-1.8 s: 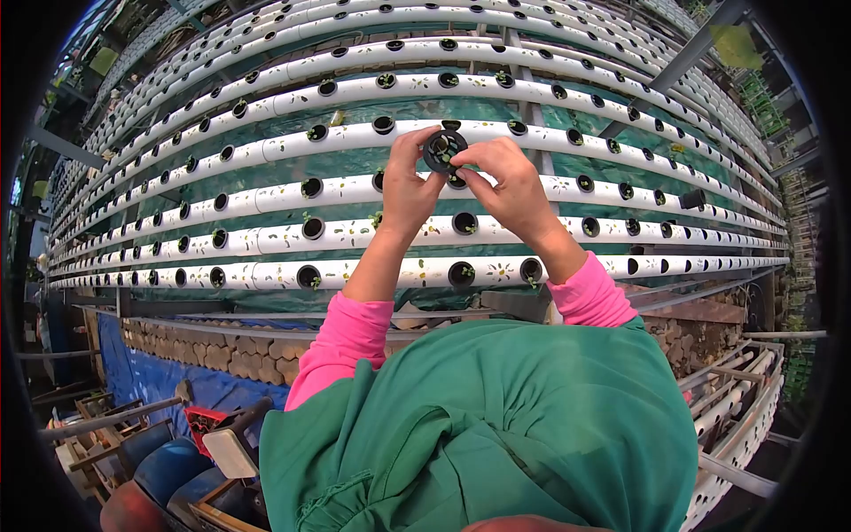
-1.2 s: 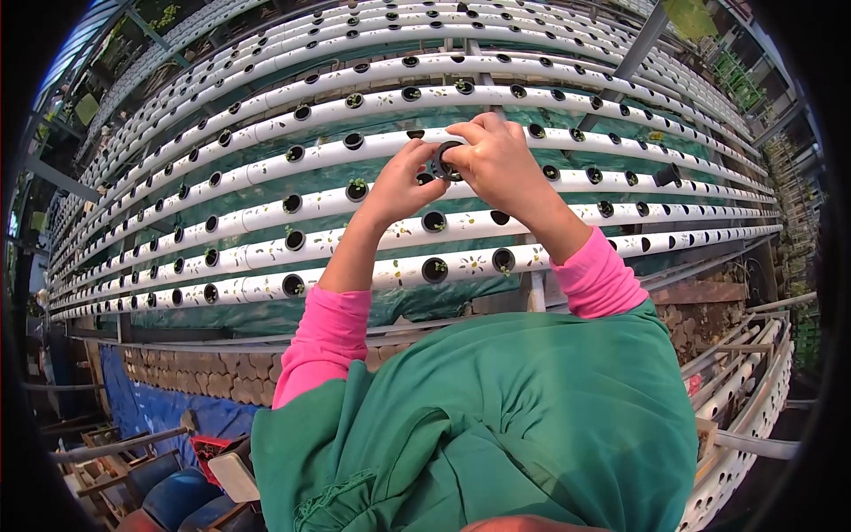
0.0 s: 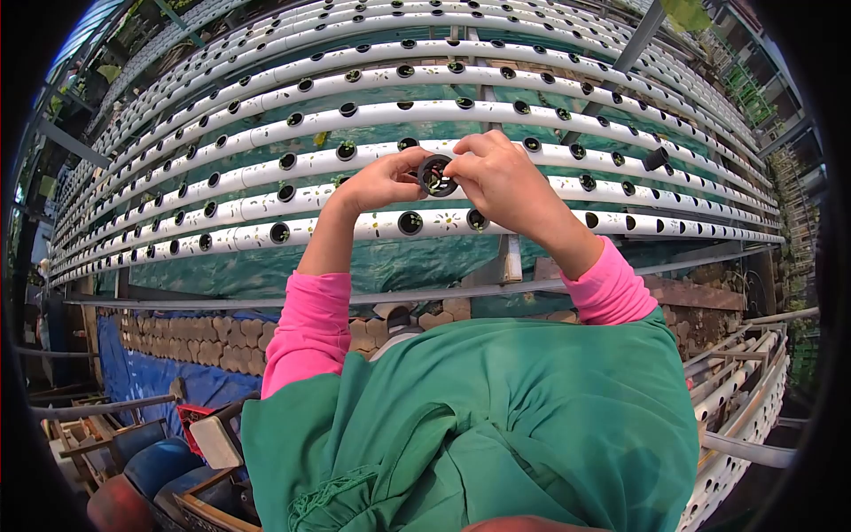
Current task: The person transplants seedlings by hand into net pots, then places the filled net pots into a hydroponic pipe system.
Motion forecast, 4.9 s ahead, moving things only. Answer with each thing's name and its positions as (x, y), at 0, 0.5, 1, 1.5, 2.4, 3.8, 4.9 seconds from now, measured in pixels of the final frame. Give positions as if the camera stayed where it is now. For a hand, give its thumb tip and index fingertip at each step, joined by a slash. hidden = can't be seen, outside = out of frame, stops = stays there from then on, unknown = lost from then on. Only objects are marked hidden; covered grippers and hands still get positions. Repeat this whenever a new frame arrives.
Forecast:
black net pot with seedling: (437, 176) (360, 174) (339, 179) (339, 178) (359, 148) (320, 127) (319, 132)
left hand: (423, 196)/(442, 167) (363, 192)/(385, 162) (344, 194)/(367, 163) (348, 193)/(371, 164) (364, 164)/(379, 134) (328, 134)/(340, 131) (330, 138)/(338, 137)
right hand: (464, 177)/(455, 174) (404, 192)/(394, 192) (375, 199)/(375, 196) (380, 195)/(370, 186) (393, 166)/(385, 161) (387, 135)/(382, 131) (372, 150)/(369, 140)

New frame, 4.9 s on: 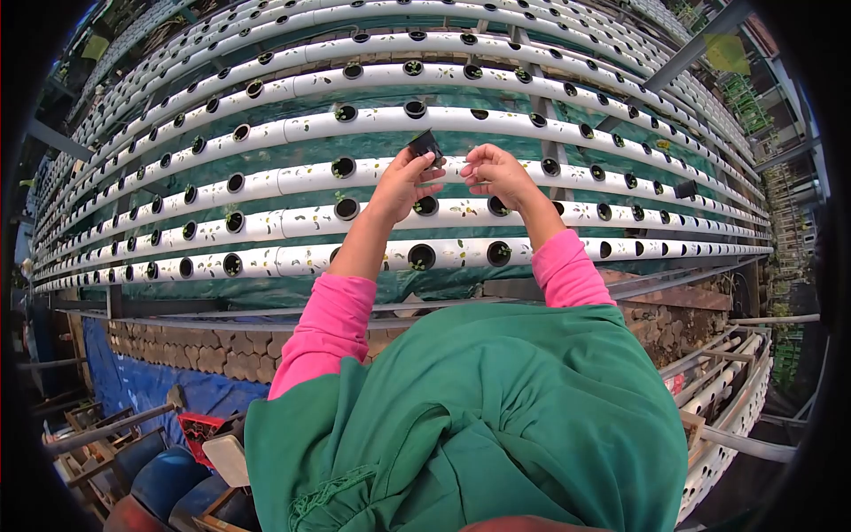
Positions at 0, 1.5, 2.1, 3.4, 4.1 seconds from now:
black net pot with seedling: (425, 148) (483, 105) (479, 112) stops
left hand: (429, 154)/(432, 151) (465, 146)/(453, 131) (454, 151)/(445, 136) (449, 168)/(445, 158) (454, 169)/(450, 160)
right hand: (473, 173)/(469, 160) (492, 108)/(491, 102) (485, 119)/(487, 115) (489, 178)/(484, 176) (493, 175)/(488, 150)

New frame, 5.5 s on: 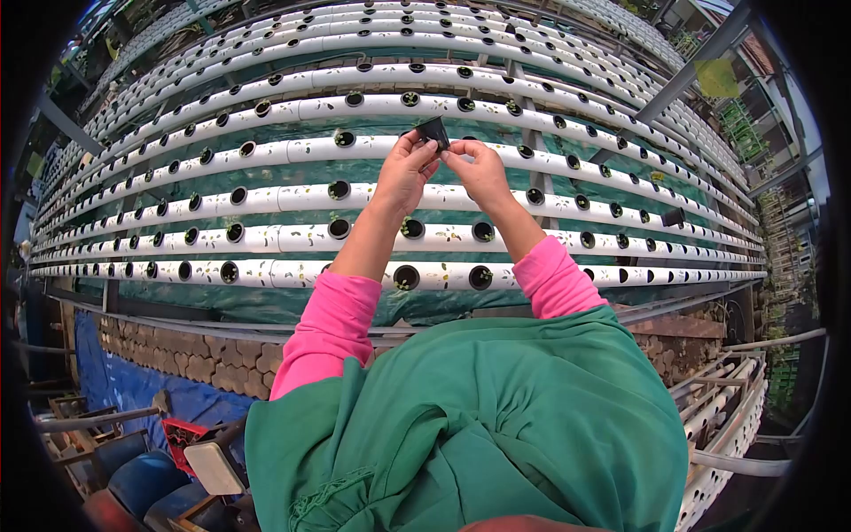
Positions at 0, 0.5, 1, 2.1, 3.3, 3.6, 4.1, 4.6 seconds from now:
black net pot with seedling: (432, 133) (434, 137) (455, 160) (562, 221) (504, 194) (483, 186) stops
black net pot with seedling: (483, 231) (483, 231) (483, 231) (483, 231) (483, 231) (483, 231) (485, 231) (484, 197)
left hand: (433, 143)/(428, 131) (437, 150)/(428, 136) (448, 177)/(443, 149) (552, 232)/(558, 211) (493, 207)/(496, 182) (459, 201)/(455, 175) (483, 246)/(486, 215) (479, 184)/(476, 184)
right hand: (443, 155)/(446, 153) (446, 163)/(451, 159) (472, 179)/(468, 160) (568, 242)/(571, 234) (510, 212)/(513, 203) (488, 196)/(490, 188) (494, 201)/(494, 188) (499, 202)/(500, 199)

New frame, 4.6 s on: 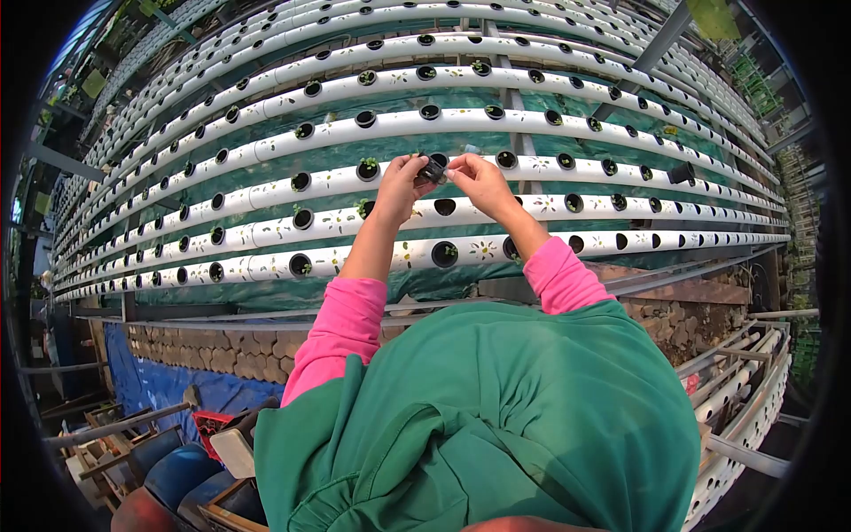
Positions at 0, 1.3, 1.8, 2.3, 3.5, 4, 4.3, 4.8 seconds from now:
black net pot with seedling: (431, 170) (444, 205) stops
black net pot with seedling: (444, 253) (445, 251) (432, 210) (400, 170) (443, 245) stops
left hand: (422, 157)/(423, 157) (450, 260)/(442, 228) (426, 204)/(426, 198) (389, 161)/(401, 164) (444, 260)/(445, 232) (429, 210)/(418, 192) (396, 202)/(389, 191) (284, 208)/(288, 196)
right hand: (447, 174)/(451, 169) (457, 211)/(450, 201) (458, 193)/(457, 185) (418, 186)/(423, 174) (439, 192)/(442, 186) (436, 189)/(438, 183) (432, 200)/(434, 197) (359, 193)/(364, 190)

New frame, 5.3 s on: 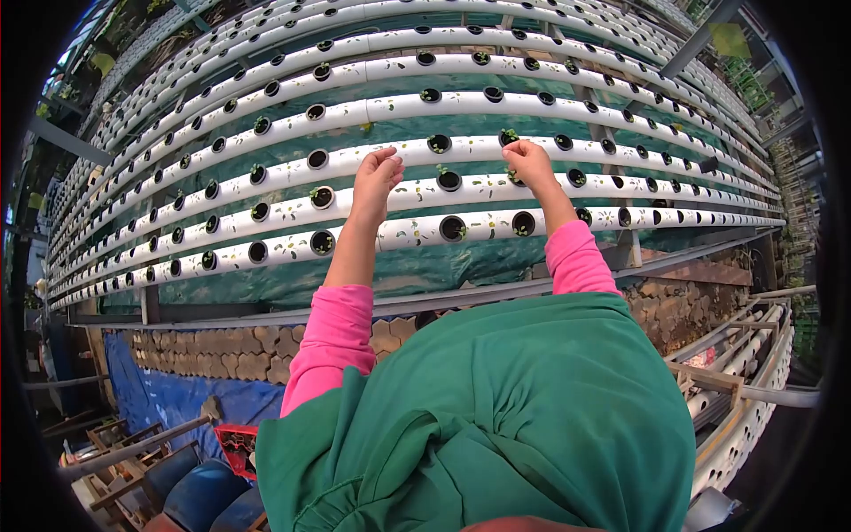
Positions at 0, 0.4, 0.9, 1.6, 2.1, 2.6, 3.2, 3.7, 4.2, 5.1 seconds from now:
black net pot with seedling: (493, 94) (493, 94) (494, 94) (461, 126) (450, 137) (444, 136) (451, 138) (440, 136) (427, 132) (442, 112)
left hand: (396, 158)/(395, 150) (419, 141)/(417, 135) (421, 139)/(418, 135) (466, 144)/(458, 109) (450, 155)/(448, 123) (442, 156)/(446, 118) (449, 157)/(452, 121) (445, 153)/(442, 123) (435, 147)/(424, 123) (449, 117)/(447, 108)
right hand: (503, 153)/(504, 154) (495, 116)/(495, 112) (496, 105)/(497, 98) (479, 144)/(472, 131) (458, 138)/(454, 132) (466, 153)/(446, 145) (474, 159)/(452, 146) (502, 111)/(479, 99) (489, 96)/(483, 91) (493, 99)/(495, 99)

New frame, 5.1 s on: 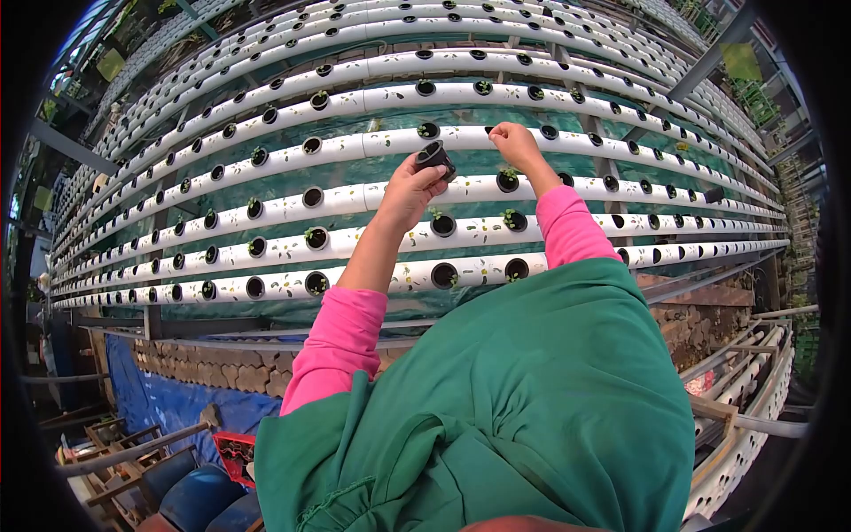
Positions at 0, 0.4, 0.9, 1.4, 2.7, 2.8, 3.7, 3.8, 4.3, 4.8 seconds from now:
black net pot with seedling: (435, 161) (430, 163) (432, 163) (450, 163) (464, 153) (464, 152) (500, 120) (500, 118) (497, 128) (501, 125)
left hand: (442, 167)/(440, 156) (437, 169)/(435, 159) (432, 166)/(433, 159) (455, 182)/(448, 152) (470, 171)/(461, 147) (470, 169)/(461, 147) (504, 133)/(492, 110) (505, 132)/(490, 110) (499, 144)/(488, 115) (487, 153)/(473, 128)
right hand: (491, 138)/(493, 138) (496, 141)/(492, 138) (495, 141)/(494, 138) (480, 174)/(475, 159) (514, 148)/(514, 140) (518, 145)/(519, 140) (548, 151)/(548, 152) (547, 146)/(546, 146) (542, 142)/(537, 138) (532, 158)/(531, 143)

